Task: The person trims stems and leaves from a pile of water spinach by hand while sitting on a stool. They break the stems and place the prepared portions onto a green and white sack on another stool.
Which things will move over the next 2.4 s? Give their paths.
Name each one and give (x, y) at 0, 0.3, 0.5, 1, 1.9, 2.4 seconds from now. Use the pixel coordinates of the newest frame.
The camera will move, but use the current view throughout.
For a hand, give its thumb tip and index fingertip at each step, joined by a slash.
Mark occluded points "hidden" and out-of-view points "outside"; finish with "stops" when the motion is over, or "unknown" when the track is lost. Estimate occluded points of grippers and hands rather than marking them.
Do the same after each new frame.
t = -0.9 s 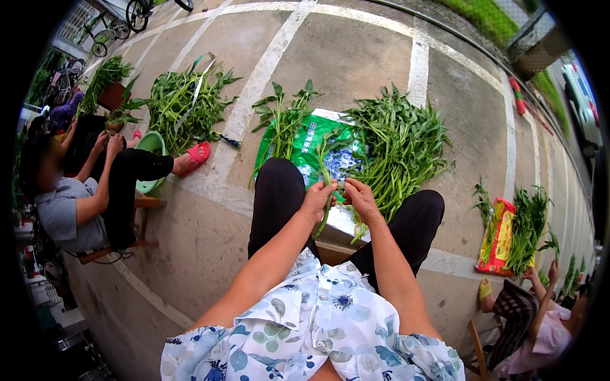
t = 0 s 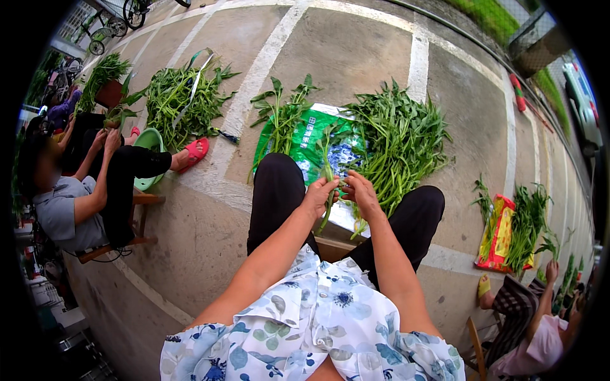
water spinach stalk: (330, 176) (330, 176) (330, 176) (330, 174) (338, 180) (354, 171)
right hand: (350, 179)/(347, 173) (344, 183)/(340, 177) (345, 184)/(342, 177) (355, 181)/(355, 175) (345, 192)/(340, 188) (357, 184)/(355, 182)

